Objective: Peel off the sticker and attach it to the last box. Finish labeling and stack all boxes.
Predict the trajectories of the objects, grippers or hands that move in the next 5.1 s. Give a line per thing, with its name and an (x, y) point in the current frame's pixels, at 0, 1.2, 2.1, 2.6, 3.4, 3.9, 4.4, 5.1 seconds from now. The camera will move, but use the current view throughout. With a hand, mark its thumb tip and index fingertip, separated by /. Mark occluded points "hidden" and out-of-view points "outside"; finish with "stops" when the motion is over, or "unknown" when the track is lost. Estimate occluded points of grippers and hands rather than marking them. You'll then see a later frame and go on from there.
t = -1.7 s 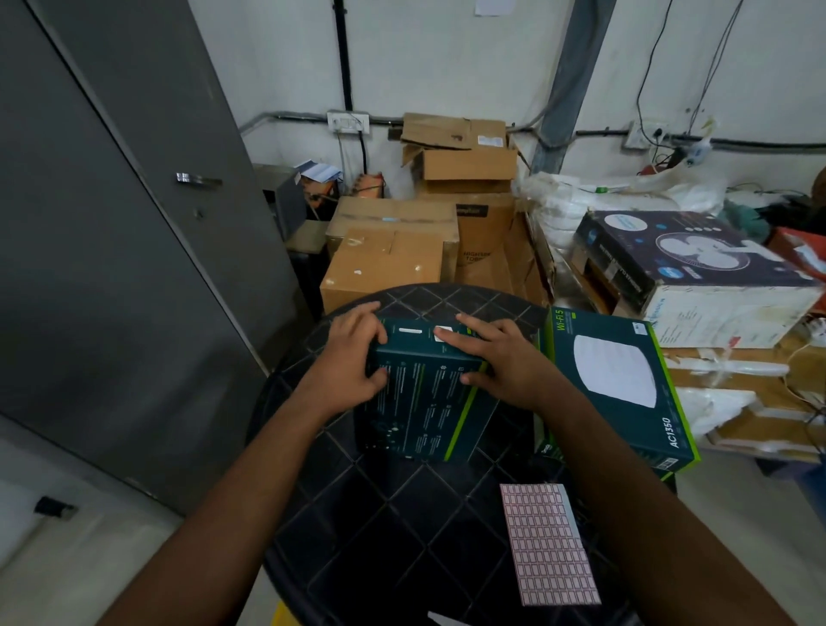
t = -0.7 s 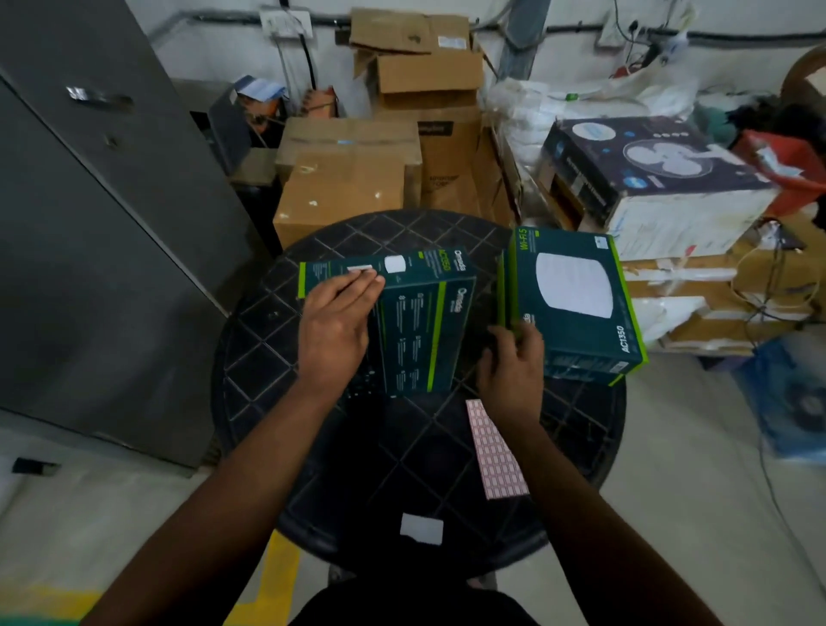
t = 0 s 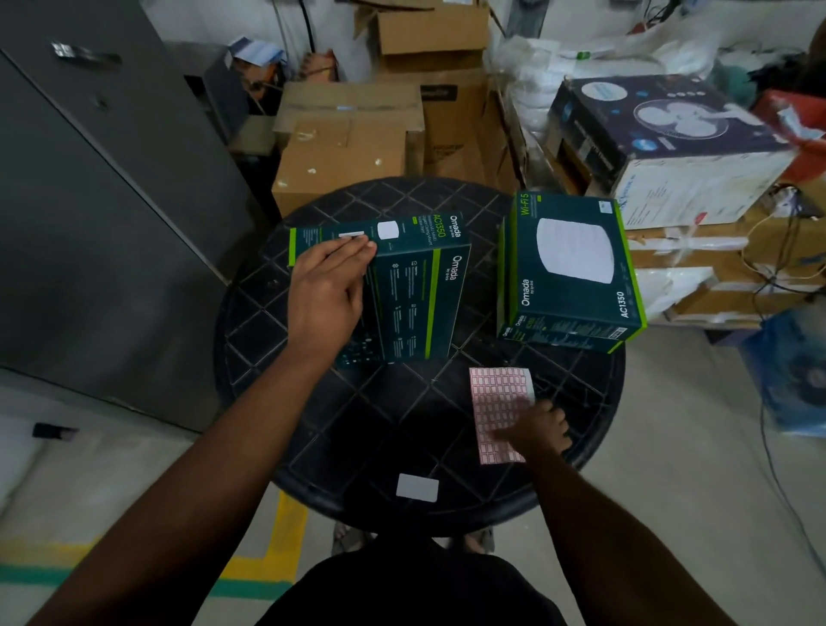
green Omada Wi-Fi box: (385, 289) (376, 264) (302, 265) stops
red and white sticker sheet: (502, 413) (502, 215) (368, 230) (404, 279) (359, 273) (369, 255) (375, 258) (370, 264)
left hand: (355, 270)/(370, 246) (380, 222)/(379, 219) (368, 223)/(295, 155) (357, 212)/(355, 196) (358, 236)/(367, 231) (359, 236)/(368, 223) (355, 244)/(368, 226) (353, 240)/(370, 228)
right hand: (490, 433)/(545, 410) (514, 249)/(515, 233) (429, 226)/(425, 224) (428, 242)/(421, 244) (386, 225)/(398, 212) (371, 224)/(374, 215) (371, 227)/(372, 217) (391, 217)/(391, 218)

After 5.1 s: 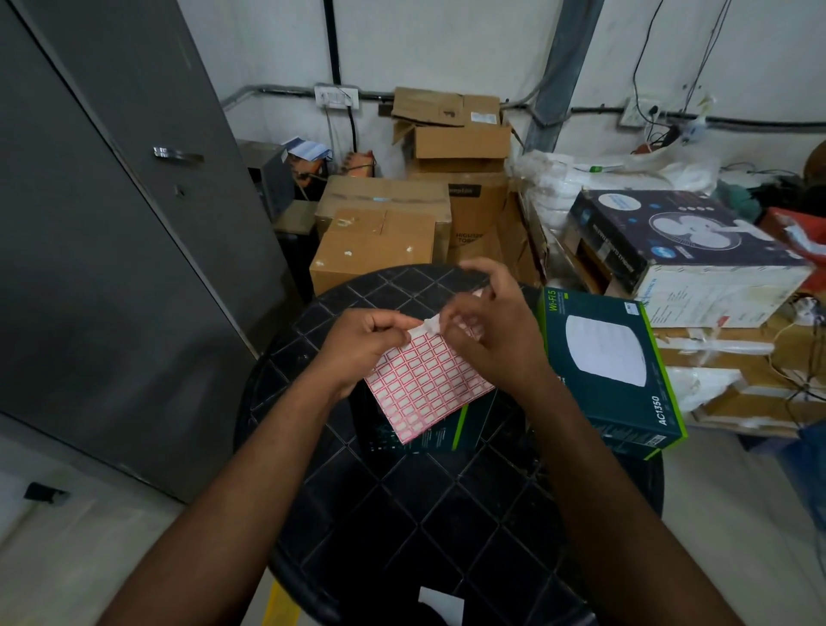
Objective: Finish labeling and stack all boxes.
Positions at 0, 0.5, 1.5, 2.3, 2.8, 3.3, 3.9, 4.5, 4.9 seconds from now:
green Omada Wi-Fi box: (423, 413) (423, 413) (423, 413) (423, 413) (449, 383) (465, 398) (424, 384) (388, 385) (375, 383)
red and white sticker sheet: (432, 372) (434, 378) (431, 366) (427, 366) (493, 466) (511, 509) (503, 509) stops
small red and white sticker: hidden hidden hidden hidden hidden hidden (444, 337) (427, 335) hidden
left hand: (403, 337)/(421, 327) (408, 334)/(425, 327) (410, 322)/(423, 320) (419, 326)/(430, 324) (435, 368)/(429, 334) (434, 389)/(428, 340) (400, 352)/(404, 328) (401, 350)/(406, 336) (402, 349)/(404, 336)
right hand: (444, 320)/(444, 321) (458, 328)/(454, 335) (443, 343)/(448, 334) (450, 335)/(451, 328) (531, 426)/(537, 444) (546, 482)/(544, 491) (454, 334)/(452, 340) (436, 333)/(442, 337) (436, 336)/(442, 341)

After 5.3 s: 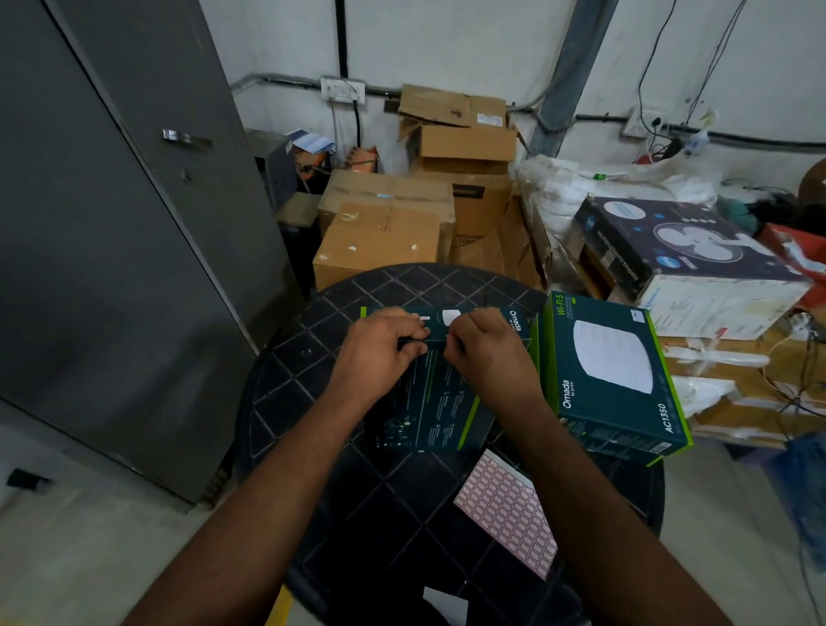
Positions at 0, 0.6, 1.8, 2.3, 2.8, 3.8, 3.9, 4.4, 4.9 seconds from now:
green Omada Wi-Fi box: (434, 382) (432, 384) (434, 378) (435, 372) (434, 366) (446, 375) stops
left hand: (421, 349)/(425, 338) (421, 350)/(424, 336) (421, 339)/(425, 324) (420, 334)/(424, 315) (395, 333)/(396, 310) (383, 343)/(384, 331) (379, 341)/(381, 329) (378, 346)/(379, 337) (436, 341)/(439, 329)
right hand: (457, 339)/(465, 343) (457, 352)/(457, 346) (451, 333)/(454, 332) (457, 328)/(457, 319) (462, 320)/(471, 313) (510, 344)/(515, 325) (511, 339)/(511, 321) (523, 344)/(522, 335) (460, 337)/(461, 326)

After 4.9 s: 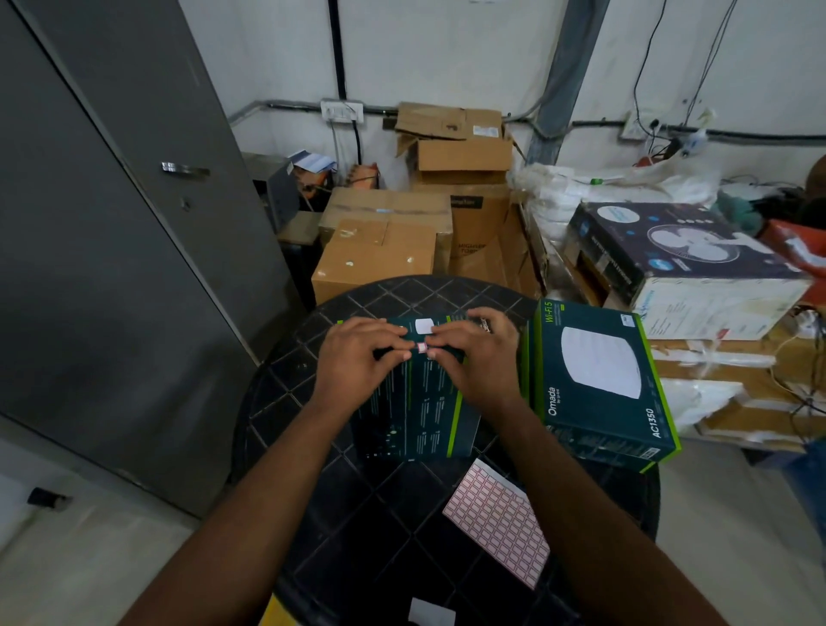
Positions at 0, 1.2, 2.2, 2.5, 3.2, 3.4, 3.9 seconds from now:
green Omada Wi-Fi box: (416, 390) (401, 367) (351, 407) (356, 417) (412, 386) (460, 367) (597, 346)
left hand: (407, 354)/(410, 342) (329, 370)/(318, 335) (384, 400)/(344, 383) (352, 387)/(321, 357) (346, 390)/(343, 366) (392, 365)/(397, 343) (536, 341)/(539, 314)
right hand: (431, 349)/(432, 339) (463, 398)/(479, 340) (358, 465)/(364, 432) (387, 431)/(388, 409) (479, 386)/(476, 379) (529, 379)/(527, 371) (657, 365)/(645, 350)

